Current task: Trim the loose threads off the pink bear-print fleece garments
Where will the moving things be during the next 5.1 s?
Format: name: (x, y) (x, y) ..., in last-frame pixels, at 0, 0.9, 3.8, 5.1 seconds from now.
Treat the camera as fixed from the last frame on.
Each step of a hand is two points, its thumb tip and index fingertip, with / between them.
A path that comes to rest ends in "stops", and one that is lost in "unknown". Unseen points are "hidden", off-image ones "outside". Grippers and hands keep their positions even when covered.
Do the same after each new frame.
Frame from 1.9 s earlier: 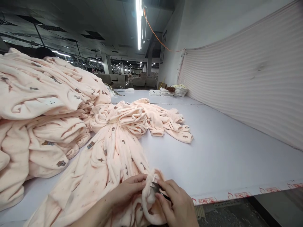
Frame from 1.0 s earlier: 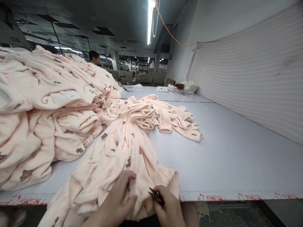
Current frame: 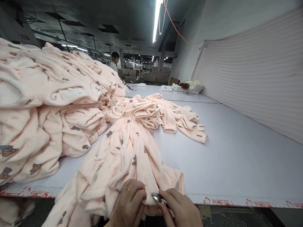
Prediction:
black thread snips: (160, 200) (168, 182) (188, 202) (169, 183)
left hand: (140, 197)/(146, 201) (151, 182)/(153, 177) (147, 193)/(152, 193) (146, 171)/(149, 170)
right hand: (160, 202)/(158, 194) (166, 182)/(164, 183) (174, 200)/(168, 188) (165, 183)/(163, 180)

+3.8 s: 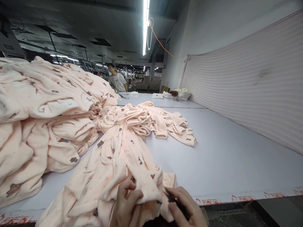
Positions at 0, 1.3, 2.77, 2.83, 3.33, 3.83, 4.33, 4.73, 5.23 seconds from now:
black thread snips: (175, 201) (159, 187) (147, 197) (151, 196) (143, 199) (133, 198) (137, 197) (156, 199) (150, 208)
bunch of pink bear-print fleece garments: (123, 161) (124, 157) (121, 161) (120, 161) (118, 163) (115, 161) (116, 160) (117, 163) (119, 163)
left hand: (138, 199)/(143, 199) (137, 177)/(140, 176) (121, 175)/(122, 163) (121, 174)/(122, 162) (124, 177)/(121, 162) (109, 177)/(115, 174) (115, 202)/(112, 187) (118, 211)/(123, 214) (126, 214)/(128, 216)
right hand: (163, 202)/(157, 191) (155, 187)/(154, 185) (138, 194)/(137, 199) (142, 193)/(140, 199) (137, 198)/(136, 191) (127, 200)/(129, 186) (127, 198)/(129, 193) (149, 196)/(148, 202) (144, 211)/(144, 200)

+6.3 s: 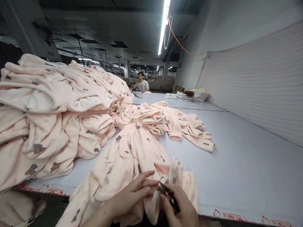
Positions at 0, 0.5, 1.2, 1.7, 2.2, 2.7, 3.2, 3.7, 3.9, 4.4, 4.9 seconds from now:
black thread snips: (168, 195) (168, 169) hidden hidden hidden (166, 193) (166, 191) (164, 192) (165, 191) (160, 197) (165, 183)
left hand: (151, 185)/(156, 172) (129, 167)/(132, 159) (126, 183)/(132, 176) (153, 201)/(157, 197) (152, 200)/(156, 198) (148, 176)/(151, 174) (148, 180)/(153, 170) (151, 181)/(154, 169) (152, 179)/(153, 168) (150, 179)/(151, 168) (135, 209)/(141, 192)
right hand: (160, 197)/(159, 190) (166, 168)/(165, 163) unknown

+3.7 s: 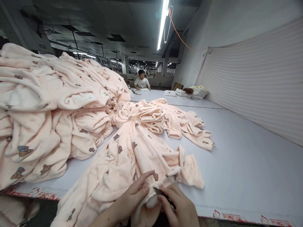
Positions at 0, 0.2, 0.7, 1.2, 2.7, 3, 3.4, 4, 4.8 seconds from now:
black thread snips: (164, 197) (164, 196) (159, 203) (164, 186) (143, 201) (141, 201) (152, 198) (147, 185) hidden
bunch of pink bear-print fleece garments: (138, 156) (138, 156) (137, 157) (134, 158) (128, 156) (129, 156) (129, 155) (132, 153) (130, 154)
left hand: (150, 186)/(153, 172) (150, 184)/(152, 171) (148, 183)/(150, 170) (132, 215)/(139, 197) (127, 188)/(129, 183) (129, 190)/(130, 185) (126, 198)/(128, 184) (131, 177)/(138, 182) (135, 178)/(142, 179)
right hand: (161, 198)/(158, 191) (162, 195)/(158, 188) (160, 205)/(158, 195) (160, 186)/(159, 183) (141, 205)/(141, 188) (139, 204)/(138, 191) (149, 193)/(144, 190) (144, 187)/(143, 176) unknown

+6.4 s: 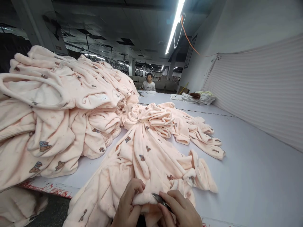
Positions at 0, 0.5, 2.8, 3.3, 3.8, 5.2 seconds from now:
black thread snips: (162, 201) (163, 200) (139, 179) (127, 182) (120, 184) (146, 159)
bunch of pink bear-print fleece garments: (144, 158) (144, 157) (139, 153) (137, 153) (136, 153) (147, 150)
left hand: (137, 206)/(142, 197) (143, 201)/(148, 192) (92, 187)/(95, 181) (103, 186)/(106, 182) (102, 178)/(111, 177) (123, 157)/(124, 156)

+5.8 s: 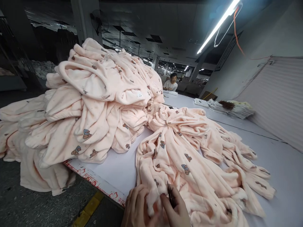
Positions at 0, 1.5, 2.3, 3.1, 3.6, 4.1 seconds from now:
black thread snips: (171, 195) (186, 199) (200, 191) (178, 214) (187, 204) (184, 206)
bunch of pink bear-print fleece garments: (178, 163) (180, 165) (178, 165) (180, 165) (182, 165) (184, 166)
left hand: (153, 204)/(148, 195) (160, 185)/(165, 193) unknown
right hand: (164, 193)/(162, 193) (175, 204)/(178, 195) (191, 188)/(192, 191) (179, 218)/(173, 210) (183, 205)/(178, 201) (182, 207)/(176, 194)

